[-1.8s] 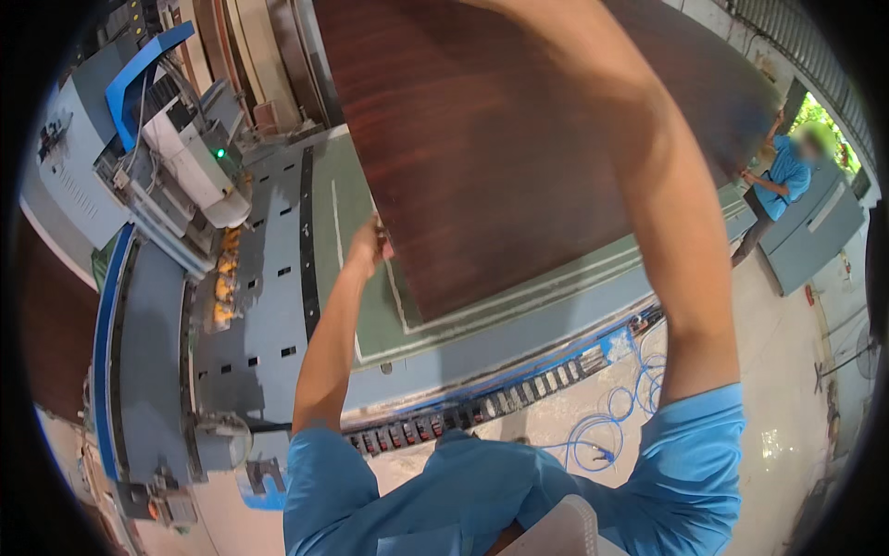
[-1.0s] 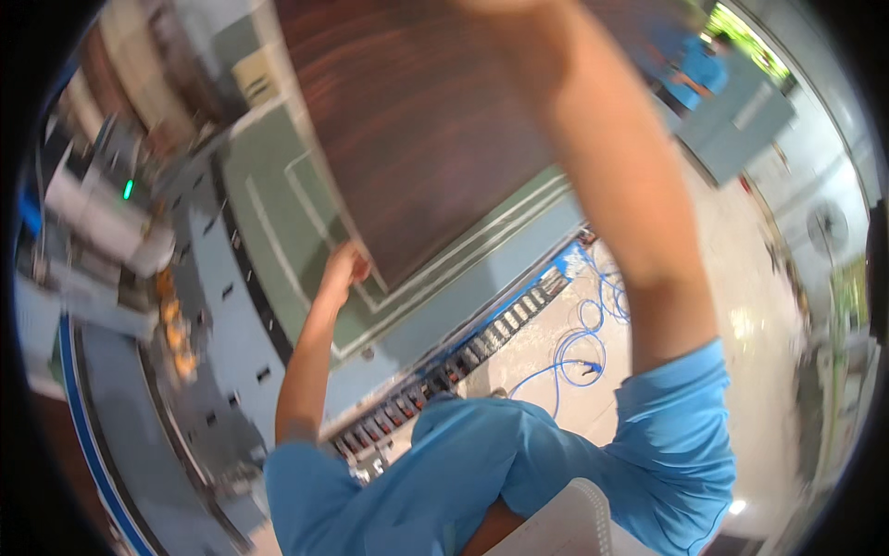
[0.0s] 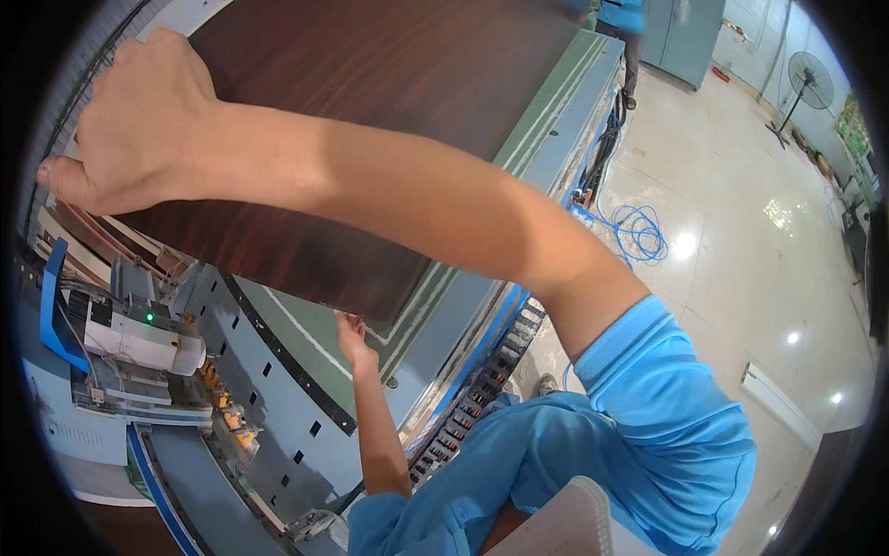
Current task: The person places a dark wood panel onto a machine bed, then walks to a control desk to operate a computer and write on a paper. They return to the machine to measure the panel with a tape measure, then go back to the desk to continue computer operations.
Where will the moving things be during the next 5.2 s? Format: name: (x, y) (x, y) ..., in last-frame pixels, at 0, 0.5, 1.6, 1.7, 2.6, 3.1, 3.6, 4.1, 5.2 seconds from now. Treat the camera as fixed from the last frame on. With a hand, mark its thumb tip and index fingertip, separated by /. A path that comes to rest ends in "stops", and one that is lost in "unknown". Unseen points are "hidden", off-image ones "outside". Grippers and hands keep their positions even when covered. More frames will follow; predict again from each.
dark wood panel: (382, 111) (480, 213) (592, 266) (590, 263) (484, 228) (447, 228) (416, 265) (388, 230) (386, 215)
left hand: (336, 309)/(352, 313) (386, 301)/(390, 306) (505, 378)/(516, 382) (508, 374)/(519, 378) (401, 326)/(407, 331) (357, 316)/(365, 321) (377, 377)/(386, 380) (304, 356)/(326, 368) (312, 371)/(324, 373)
right hand: (64, 186)/(122, 134) (402, 198)/(442, 111) (708, 392)/(687, 369) (707, 391)/(686, 368) (568, 366)/(560, 370) (500, 357)/(498, 362) (439, 368)/(448, 371) (357, 377)/(380, 395) (361, 369)/(367, 375)

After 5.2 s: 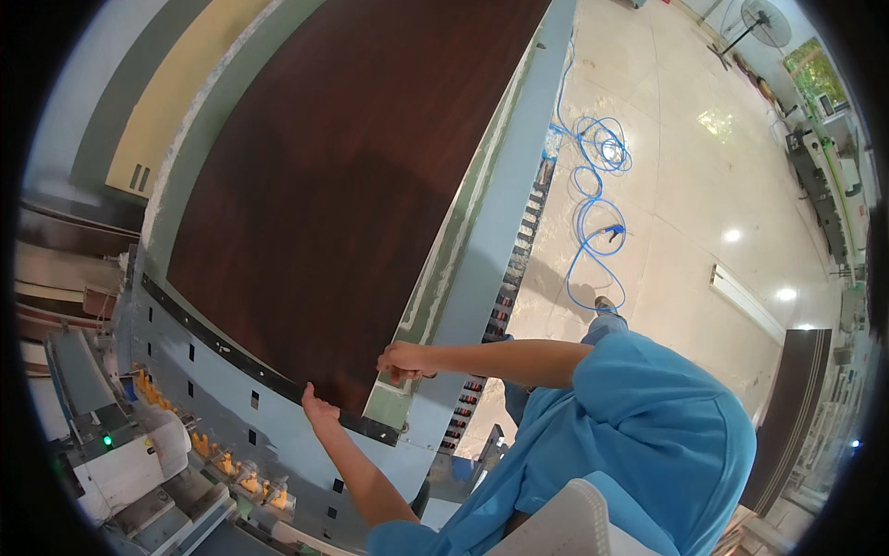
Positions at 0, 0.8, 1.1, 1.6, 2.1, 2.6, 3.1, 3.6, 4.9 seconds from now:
dark wood panel: (347, 160) outside stops
left hand: (305, 380)/(317, 375) (457, 291)/(443, 288) (591, 240)/(579, 233) (573, 222)/(570, 229) (650, 83)/(648, 86) (652, 86)/(649, 90) (669, 49)/(669, 53) (687, 22)/(685, 24) (699, 25)/(699, 26)
right hand: (380, 367)/(391, 372) (604, 285)/(601, 290) (664, 270)/(660, 274) (673, 241)/(668, 246) (707, 199)/(701, 203) (729, 128)/(726, 131) (723, 107)/(724, 110) (726, 71)/(724, 73) outside

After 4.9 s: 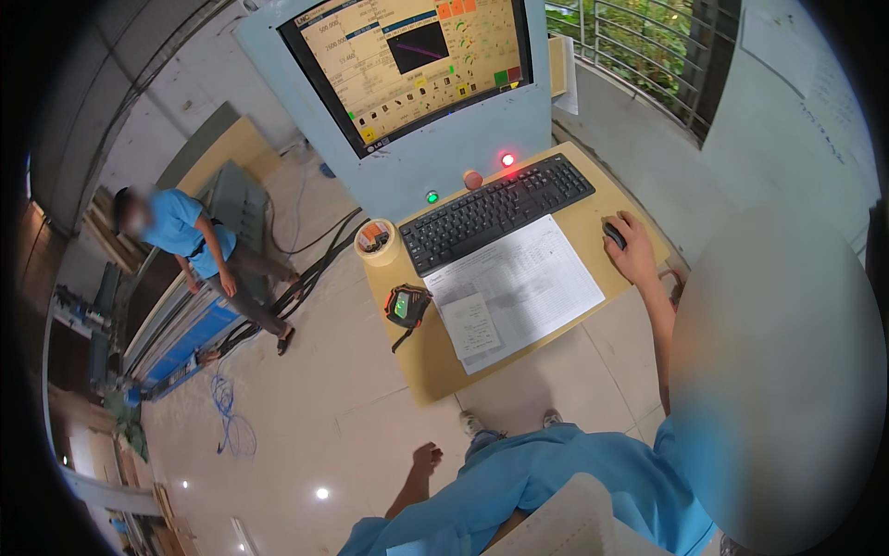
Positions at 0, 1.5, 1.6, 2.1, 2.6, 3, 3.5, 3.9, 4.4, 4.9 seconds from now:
dark wood panel: (161, 271) (161, 271) (161, 271) (161, 271) (161, 271) (161, 271) (161, 271) (161, 271) (161, 271) (229, 267)
left hand: (432, 441)/(435, 444) (469, 449)/(472, 453) (470, 443)/(473, 446) (368, 427)/(373, 429) (311, 348)/(319, 349) (277, 388)/(281, 389) (253, 339)/(257, 340) (213, 313)/(218, 314) (220, 311)/(231, 315) (224, 308)/(233, 309)
right hand: (611, 241)/(610, 217) (614, 235)/(611, 214) (616, 228)/(615, 207) (682, 301)/(682, 301) (482, 375)/(482, 379) (372, 233)/(376, 237) (262, 229)/(262, 233) (229, 200)/(230, 205) (228, 197)/(231, 198) (223, 196)/(227, 198)

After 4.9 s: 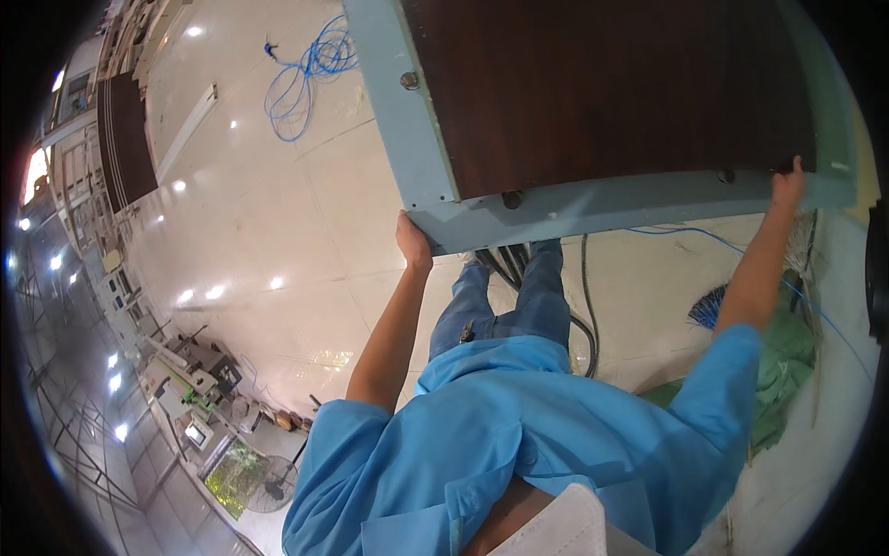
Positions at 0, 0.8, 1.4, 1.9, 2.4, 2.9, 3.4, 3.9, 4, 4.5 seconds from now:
dark wood panel: (611, 63) (625, 5) outside outside (579, 57) (596, 64) outside outside outside outside
left hand: (400, 212)/(413, 211) (393, 206)/(408, 204) (409, 206)/(422, 211) (410, 207)/(423, 211) (403, 206)/(419, 213) (399, 203)/(415, 208) (404, 208)/(419, 215) (407, 210)/(419, 215) (406, 211)/(420, 216) (417, 203)/(431, 209)

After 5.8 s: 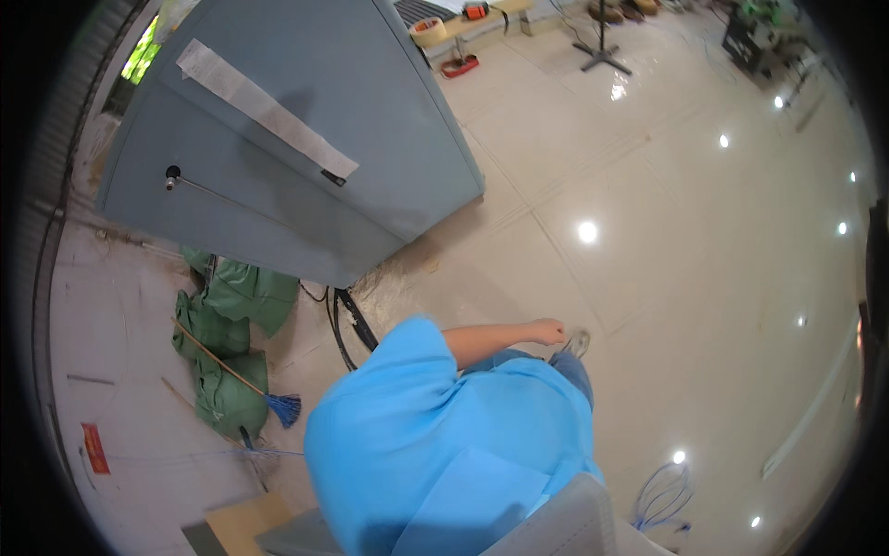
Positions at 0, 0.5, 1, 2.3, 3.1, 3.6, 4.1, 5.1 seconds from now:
black and white pen: hidden hidden hidden hidden hidden hidden outside (442, 6)
left hand: (565, 338)/(560, 338) (528, 236)/(530, 243) (556, 27)/(554, 29) (506, 3)/(483, 8) stops
right hand: (581, 444)/(576, 446) (704, 194)/(701, 197) (621, 84)/(619, 89) outside (461, 22)/(453, 24) (440, 9)/(435, 16) outside (449, 10)/(446, 12)

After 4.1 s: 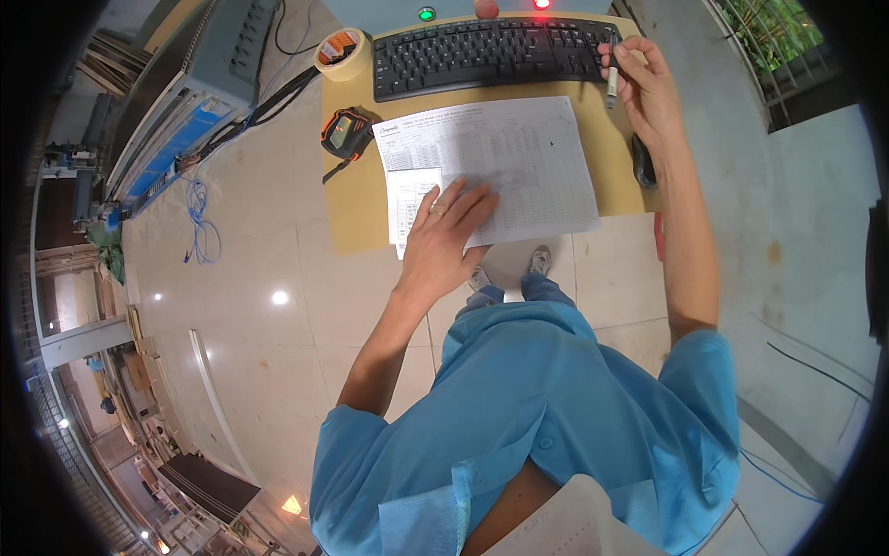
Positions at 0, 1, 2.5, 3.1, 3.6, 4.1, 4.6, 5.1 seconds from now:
black and white pen: (613, 76) (595, 145) (599, 188) (597, 209) (606, 201) stops
right hand: (620, 51)/(617, 45) (568, 148)/(568, 142) (581, 171)/(579, 160) (580, 182)/(580, 180) (592, 172)/(591, 172) stops

